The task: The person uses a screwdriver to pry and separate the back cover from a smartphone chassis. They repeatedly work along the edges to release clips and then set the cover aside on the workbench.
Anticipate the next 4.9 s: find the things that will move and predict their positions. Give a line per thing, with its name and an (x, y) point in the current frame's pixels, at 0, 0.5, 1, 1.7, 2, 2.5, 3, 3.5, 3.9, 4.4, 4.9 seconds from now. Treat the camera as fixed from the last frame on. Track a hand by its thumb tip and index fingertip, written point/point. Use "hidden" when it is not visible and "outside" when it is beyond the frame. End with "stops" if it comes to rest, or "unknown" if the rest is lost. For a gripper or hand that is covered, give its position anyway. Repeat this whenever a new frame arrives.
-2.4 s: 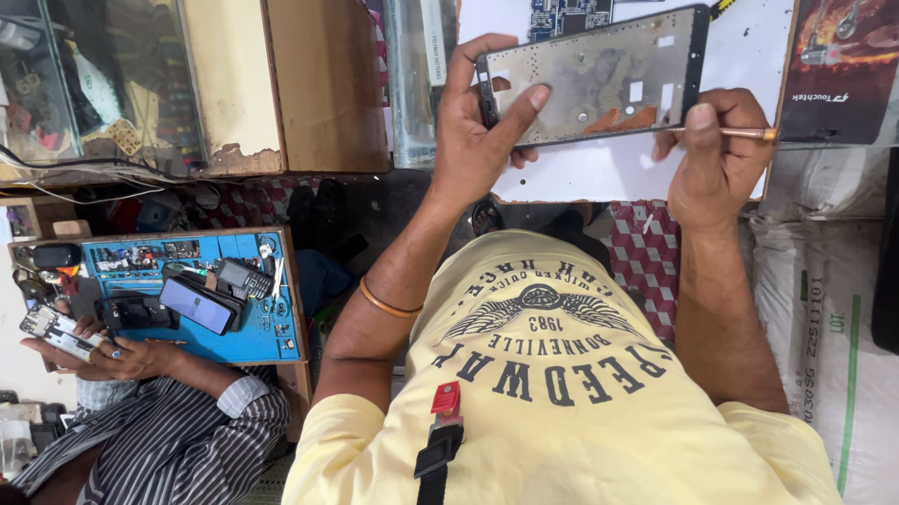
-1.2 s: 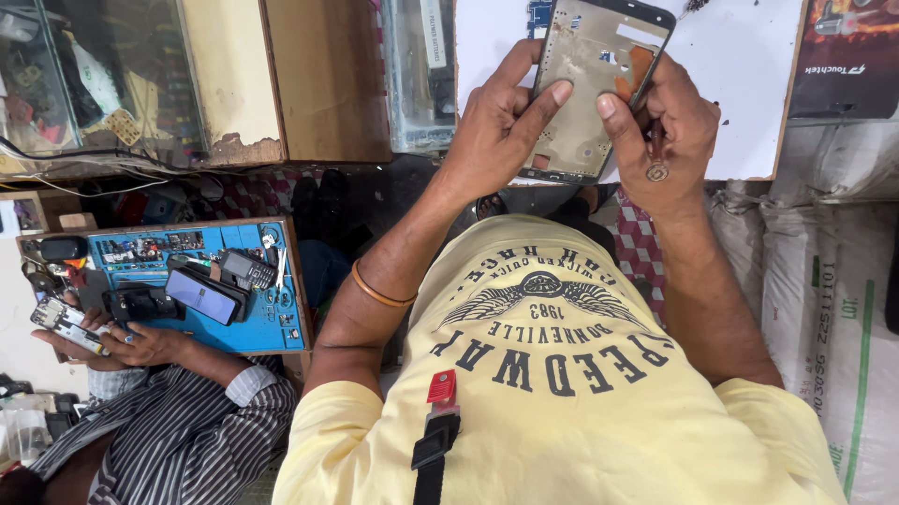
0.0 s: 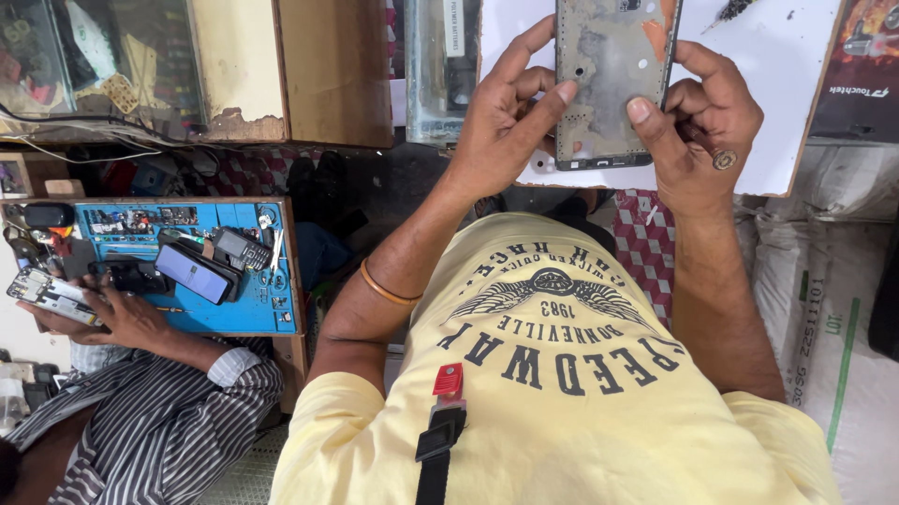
copper precision screwdriver: (707, 149) (681, 159) (693, 159) (713, 162) stops
left hand: (568, 93)/(556, 19) (578, 98)/(561, 35) (577, 95)/(564, 28) (535, 78)/(545, 18) stops
right hand: (637, 101)/(668, 59) (621, 107)/(656, 58) (650, 96)/(655, 59) (665, 96)/(661, 63) stops

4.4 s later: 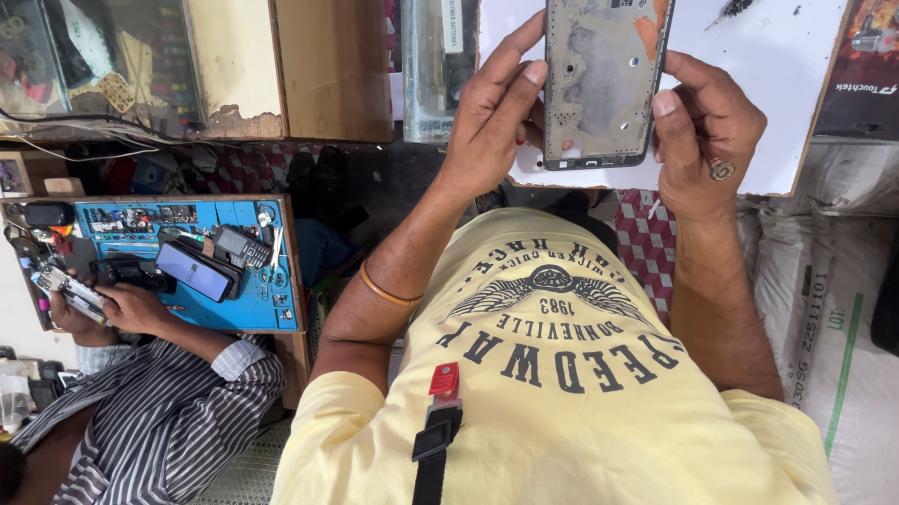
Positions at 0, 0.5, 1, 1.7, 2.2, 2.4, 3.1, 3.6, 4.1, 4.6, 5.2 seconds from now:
black and grey smartphone chassis: (605, 62) (605, 63) (607, 61) (608, 60) (608, 68) (608, 75) (607, 87) (612, 111) (613, 110) (602, 133) (565, 61)
copper precision screwdriver: (711, 161) (711, 162) (716, 166) (715, 163) (687, 157) (671, 154) (674, 149) (676, 150) (683, 150) (670, 153) (704, 145)
left hand: (536, 73)/(547, 14) (535, 76)/(546, 18) (536, 75)/(546, 18) (536, 78)/(546, 20) (572, 101)/(546, 24) (577, 110)/(545, 33) (577, 100)/(560, 44) (595, 101)/(563, 87) (595, 95)/(581, 53) (596, 93)/(591, 57) (498, 45)/(480, 26)
right hand: (664, 95)/(661, 67) (662, 96)/(660, 65) (666, 100)/(662, 69) (665, 99)/(661, 71) (625, 110)/(649, 76) (613, 108)/(640, 98) (621, 111)/(639, 130) (620, 103)/(637, 120) (628, 105)/(632, 118) (625, 94)/(644, 112) (634, 100)/(642, 94)

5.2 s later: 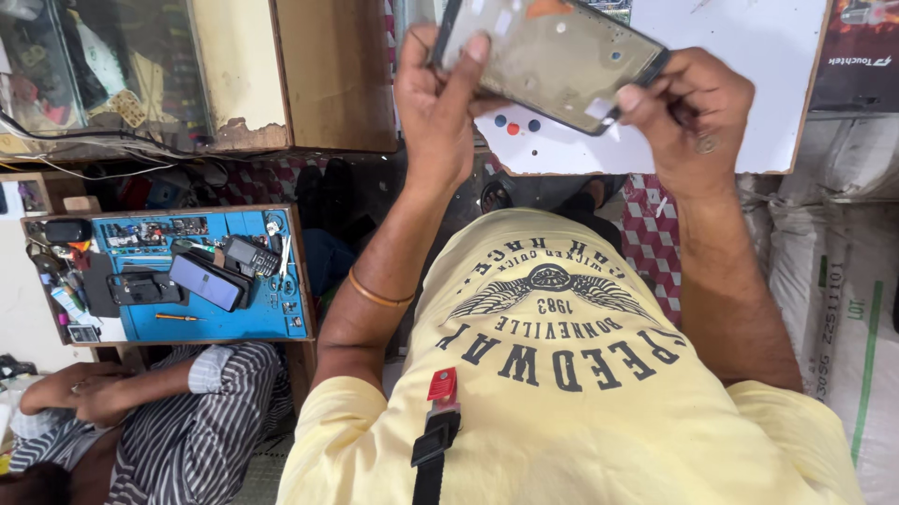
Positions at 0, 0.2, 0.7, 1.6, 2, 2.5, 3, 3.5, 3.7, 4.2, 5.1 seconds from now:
black and grey smartphone chassis: (551, 56) (547, 109) (581, 122) (578, 83) (621, 43) (618, 40) (612, 45) (609, 45) (608, 46) (602, 48) (578, 60)
copper precision screwdriver: (697, 132) (705, 124) (723, 131) (668, 131) (715, 128) (714, 131) (714, 133) (720, 130) (719, 130) (720, 130) (696, 137)
left hand: (483, 45)/(465, 27) (506, 138)/(475, 76) (541, 189)/(543, 148) (552, 45)/(551, 10) (556, 67)/(558, 13) (552, 68)/(564, 22) (548, 65)/(560, 18) (547, 64)/(554, 20) (546, 65)/(553, 21) (539, 60)/(550, 20) (519, 50)/(542, 17)
right hand: (623, 90)/(631, 84) (645, 75)/(643, 66) (655, 76)/(652, 71) (612, 91)/(632, 64) (654, 70)/(662, 62) (656, 75)/(656, 78) (667, 78)/(653, 75) (673, 72)/(651, 80) (672, 70)/(650, 84) (670, 71)/(647, 81) (677, 80)/(633, 86)

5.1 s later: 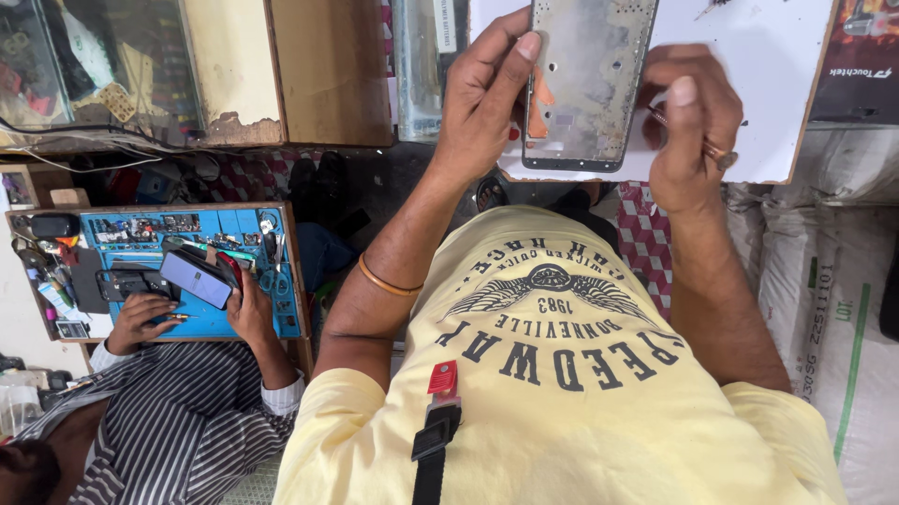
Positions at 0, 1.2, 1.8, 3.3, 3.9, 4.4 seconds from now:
black and grey smartphone chassis: (587, 63) (594, 81) (591, 85) (590, 66) stops
copper precision screwdriver: (702, 143) (640, 45) (633, 52) (727, 46) (707, 57) (724, 56)
left hand: (529, 51)/(552, 18) (570, 80)/(568, 36) (572, 82)/(569, 36) (559, 74)/(556, 30) stops
right hand: (686, 86)/(641, 90) (623, 25)/(621, 15) (611, 29)/(612, 18) (714, 39)/(723, 32) (691, 46)/(698, 42) (701, 45)/(706, 42)

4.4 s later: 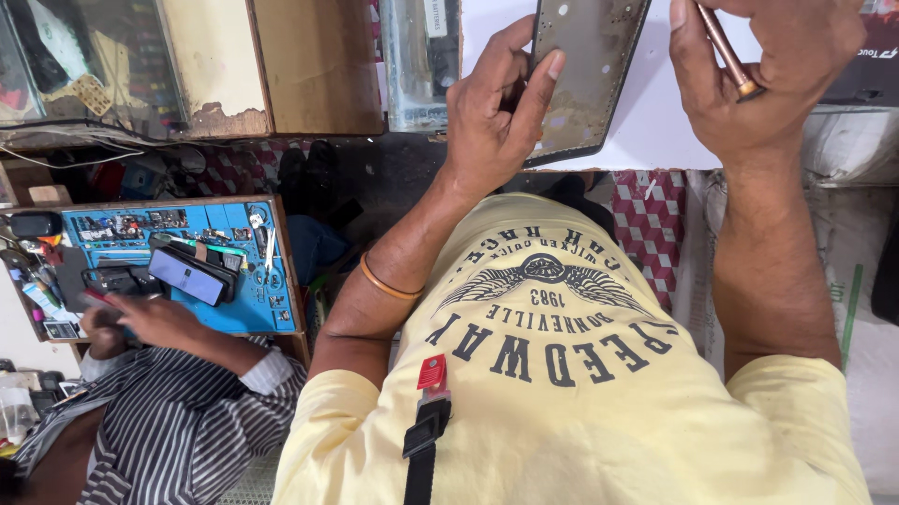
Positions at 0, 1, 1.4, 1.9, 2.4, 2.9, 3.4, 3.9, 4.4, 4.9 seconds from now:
black and grey smartphone chassis: (584, 53) (572, 55) (570, 54) (569, 49) (573, 51) (611, 63) (601, 86) (602, 76) (585, 62) (291, 69)
copper precision screwdriver: (719, 41) (633, 198) (587, 193) (630, 176) (605, 184) (575, 186) (642, 95) (687, 50) (783, 78) (738, 119)
left hand: (553, 65)/(544, 18) (543, 60)/(533, 13) (537, 55)/(521, 11) (541, 56)/(520, 15) (541, 55)/(520, 3) (543, 47)/(580, 22) (581, 98)/(581, 34) (575, 85)/(574, 34) (556, 57)/(554, 12) (286, 88)/(265, 79)
right hand: (695, 30)/(700, 26) (610, 177)/(616, 176) (558, 185)/(566, 179) (599, 163)/(610, 165) (573, 175)/(578, 166) (537, 178)/(544, 173) (613, 81)/(613, 76) (658, 25)/(656, 15) (748, 65)/(759, 50) (704, 95)/(695, 92)

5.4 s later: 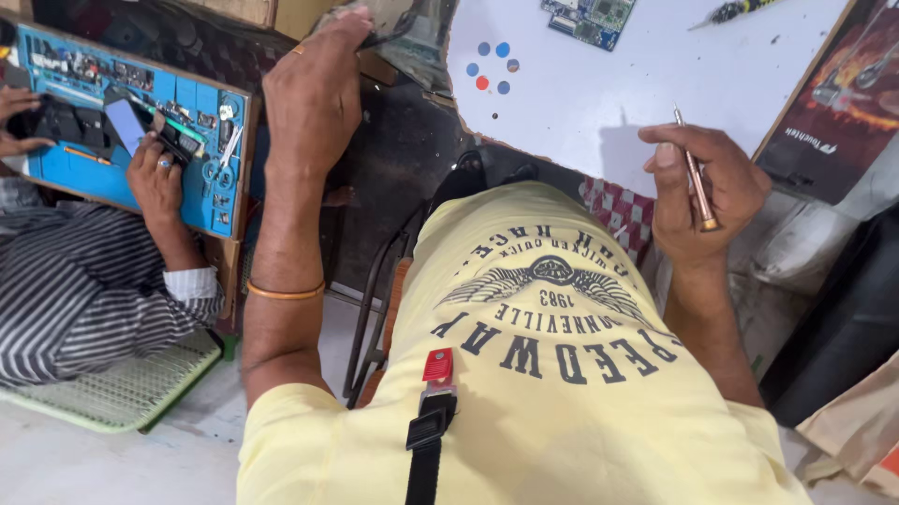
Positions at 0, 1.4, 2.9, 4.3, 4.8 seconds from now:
black and grey smartphone chassis: (379, 20) (624, 87) (626, 95) (624, 89) (515, 60)
copper precision screwdriver: (692, 171) (709, 158) (663, 194) (751, 151) hidden
left hand: (335, 46)/(343, 22) (561, 80)/(585, 37) (604, 110)/(600, 6) (604, 101)/outside (496, 75)/outside
right hand: (665, 147)/(661, 140) (665, 126)/(682, 128) (655, 179)/(663, 174) (726, 116)/(733, 102) unknown

